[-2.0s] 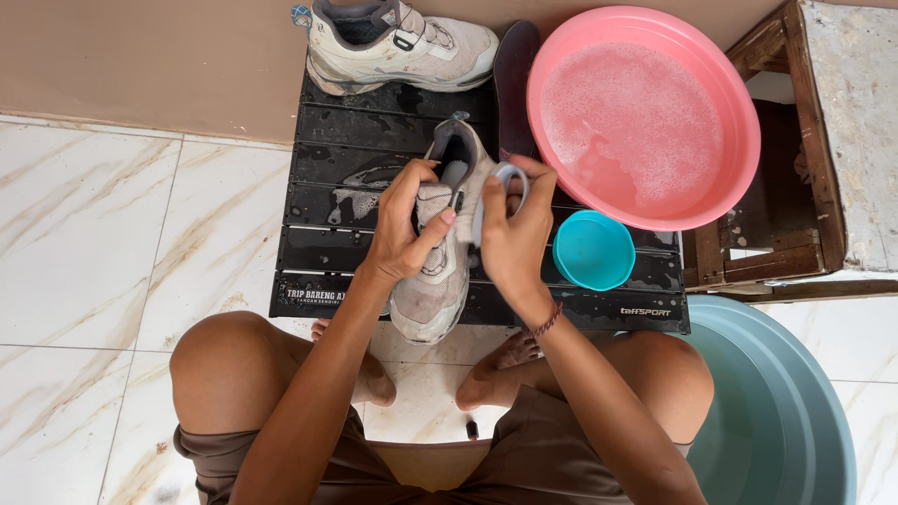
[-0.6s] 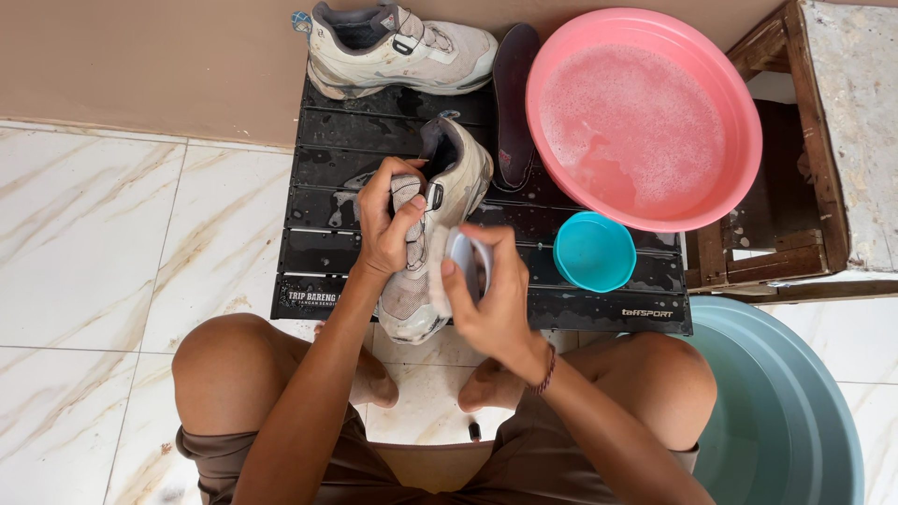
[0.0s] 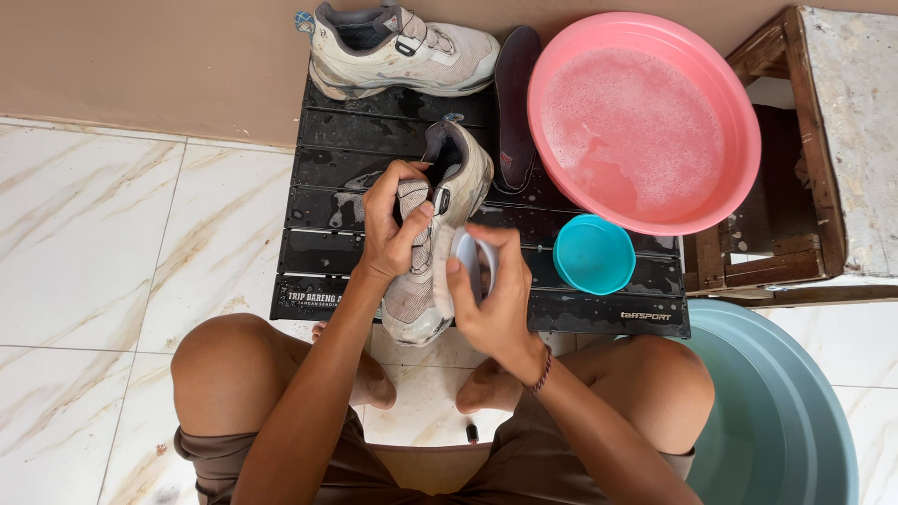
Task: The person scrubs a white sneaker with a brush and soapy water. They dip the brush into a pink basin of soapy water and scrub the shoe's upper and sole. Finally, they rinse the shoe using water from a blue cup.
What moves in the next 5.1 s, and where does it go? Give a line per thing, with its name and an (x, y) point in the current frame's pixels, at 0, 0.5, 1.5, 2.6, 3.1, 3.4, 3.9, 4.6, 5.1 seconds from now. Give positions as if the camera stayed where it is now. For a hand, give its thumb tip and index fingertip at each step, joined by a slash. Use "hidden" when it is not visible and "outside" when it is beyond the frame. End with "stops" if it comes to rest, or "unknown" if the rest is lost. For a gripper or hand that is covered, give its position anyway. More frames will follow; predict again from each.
gray-handled scrub brush: (463, 269) (468, 252) (450, 275) (466, 208) (478, 206) (439, 285) (454, 244) (451, 259) (472, 242)
right hand: (454, 261)/(472, 231) (455, 245)/(472, 217) (436, 270)/(446, 240) (456, 205)/(474, 166) (470, 204)/(486, 170) (420, 294)/(424, 252) (447, 246)/(458, 211) (431, 263)/(455, 228) (473, 225)/(500, 207)

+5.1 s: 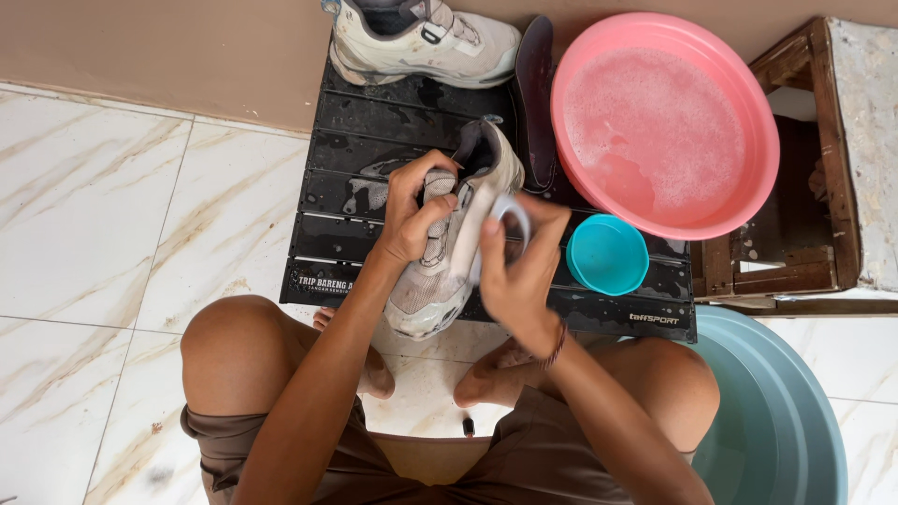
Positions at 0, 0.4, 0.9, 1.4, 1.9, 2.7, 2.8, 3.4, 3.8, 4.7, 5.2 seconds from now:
gray-handled scrub brush: (490, 236) (484, 233) (521, 186) (502, 200) (492, 221) (486, 226) (484, 229) (512, 192) (501, 211) (508, 209) (508, 222)
right hand: (493, 218)/(521, 202) (487, 218)/(519, 204) (520, 175)/(550, 162) (494, 191)/(529, 179) (483, 210)/(519, 197) (468, 221)/(510, 203) (468, 222)/(509, 202) (507, 176)/(542, 168) (483, 199)/(524, 187) (497, 193)/(530, 180) (501, 206)/(533, 194)

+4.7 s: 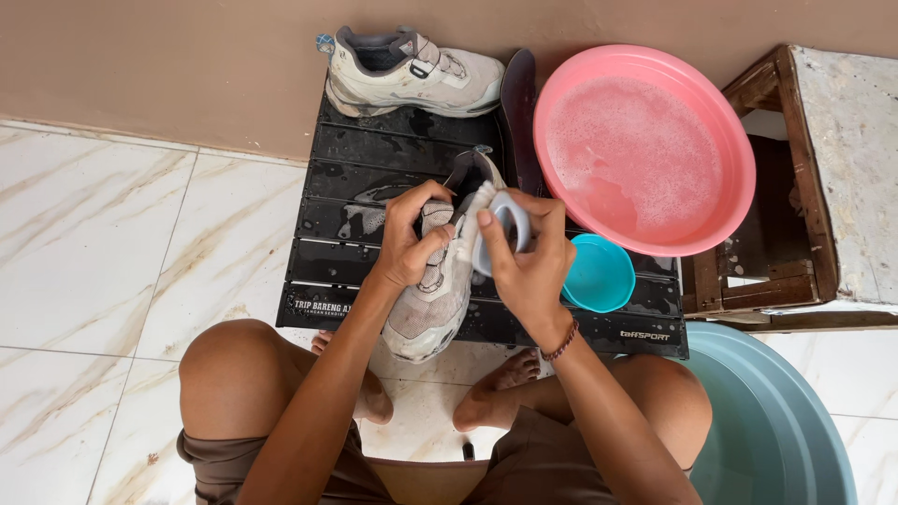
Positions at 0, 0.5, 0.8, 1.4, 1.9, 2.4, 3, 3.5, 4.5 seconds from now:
gray-handled scrub brush: (494, 230) (495, 243) (484, 264) (500, 237) (494, 237) (512, 203) (481, 241) (473, 253) (471, 260)
right hand: (482, 215)/(514, 202) (488, 227)/(517, 216) (474, 247)/(500, 233) (496, 217)/(518, 208) (471, 234)/(509, 201) (498, 198)/(542, 173) (461, 246)/(503, 215) (452, 256)/(492, 225) (449, 265)/(477, 230)

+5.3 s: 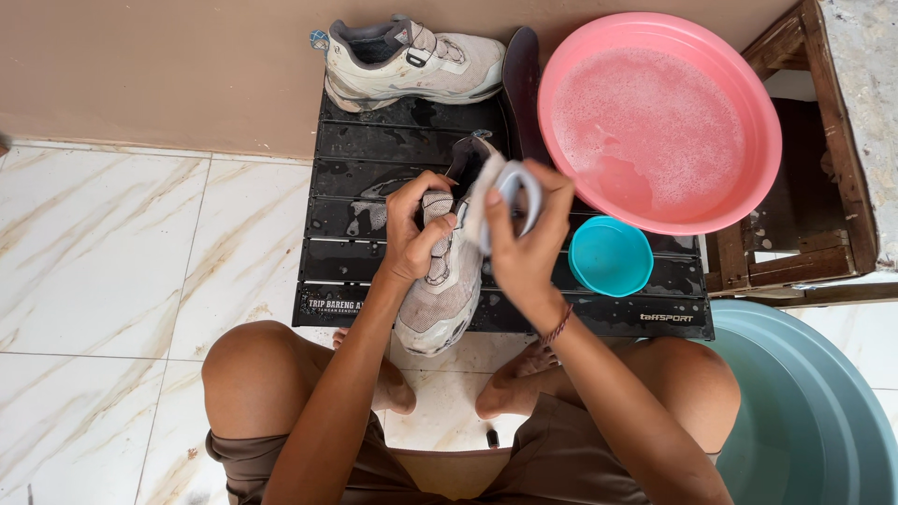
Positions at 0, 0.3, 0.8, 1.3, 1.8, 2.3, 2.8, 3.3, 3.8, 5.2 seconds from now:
gray-handled scrub brush: (504, 205) (528, 174) (537, 163) (503, 179) (516, 172) (529, 175) (489, 221) (479, 239) (459, 312) (463, 321)
left hand: (452, 222)/(448, 203) (456, 224)/(452, 204) (460, 225)/(454, 207) (471, 228)/(468, 209) (468, 226)/(467, 210) (469, 224)/(466, 209) (431, 204)/(434, 190) (419, 201)/(424, 188) (434, 205)/(436, 191) (449, 213)/(448, 197)
right hand: (500, 190)/(532, 171) (525, 163)/(561, 148) (536, 153)/(572, 135) (496, 170)/(529, 140) (503, 164)/(541, 137) (520, 165)/(556, 145) (472, 219)/(503, 188) (462, 244)/(489, 210) (438, 322)/(456, 282) (438, 331)/(461, 296)

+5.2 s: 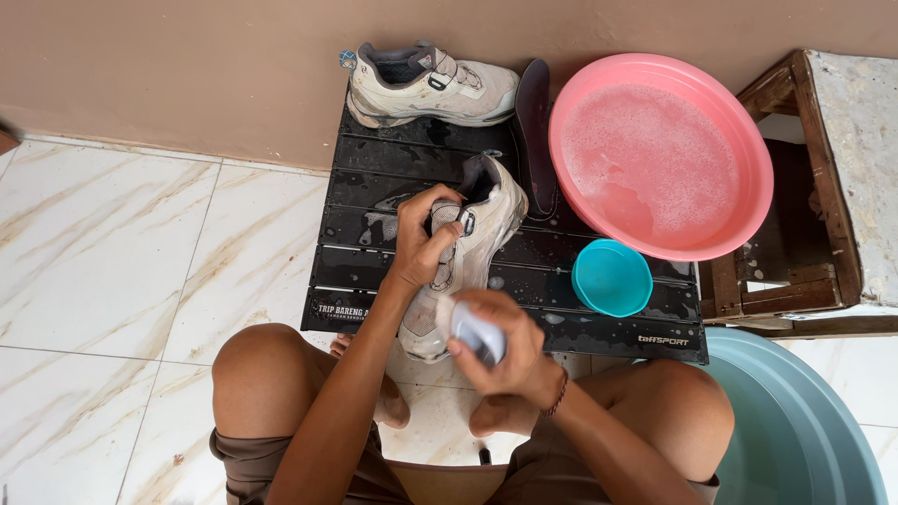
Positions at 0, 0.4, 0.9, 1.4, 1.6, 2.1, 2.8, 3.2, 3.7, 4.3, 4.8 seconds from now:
gray-handled scrub brush: (471, 331) (523, 217) (514, 220) (481, 290) (519, 229) (483, 306) (488, 275) (484, 268) (500, 250) (531, 230) (499, 262)
left hand: (461, 228)/(460, 212) (459, 227)/(459, 212) (465, 234)/(464, 219) (467, 231)/(463, 218) (468, 235)/(464, 219) (470, 233)/(466, 215) (466, 231)/(464, 218) (464, 232)/(466, 219) (469, 238)/(468, 221) (488, 245)/(471, 235) (481, 221)/(463, 218)
right hand: (447, 340)/(470, 307) (533, 206)/(555, 192) (507, 216)/(543, 195) (465, 293)/(491, 260) (513, 225)/(545, 205) (463, 313)/(486, 277) (472, 277)/(499, 245) (460, 274)/(497, 243) (484, 252)/(521, 226) (524, 224)/(560, 201) (482, 258)/(522, 227)

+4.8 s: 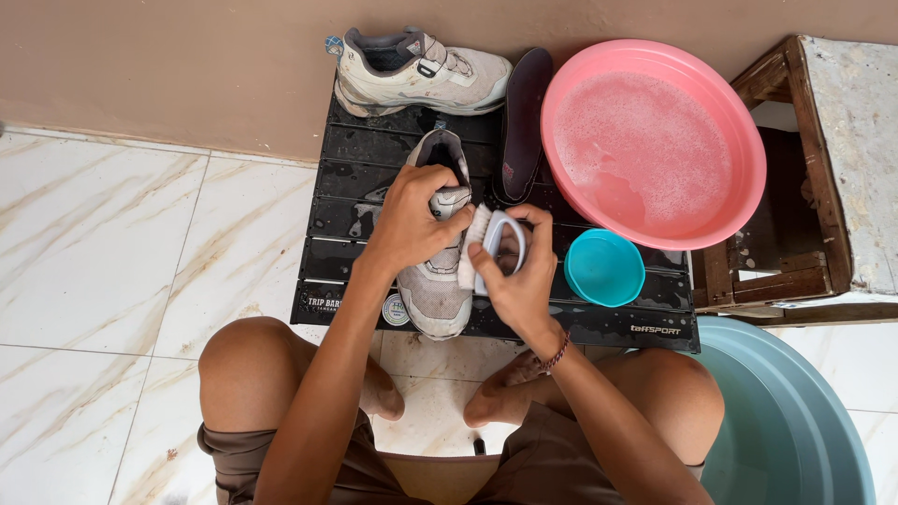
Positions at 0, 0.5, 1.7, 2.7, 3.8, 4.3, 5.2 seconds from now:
gray-handled scrub brush: (491, 250) (496, 227) (504, 258) (528, 249) stops
blue plastic cup: (605, 268) (605, 268) (605, 268) (603, 263) (523, 221) (502, 224) (495, 309)
left hand: (473, 207)/(454, 205) (467, 207)/(458, 212) (467, 208)/(462, 212) (467, 227)/(422, 165) (470, 200)/(445, 172) (469, 195)/(446, 174) (467, 193)/(445, 181)
right hand: (474, 245)/(514, 214) (486, 226)/(519, 195) (488, 251)/(518, 220) (562, 286)/(619, 259) (502, 265)/(539, 170) (489, 272)/(519, 169) (504, 366)/(493, 273)

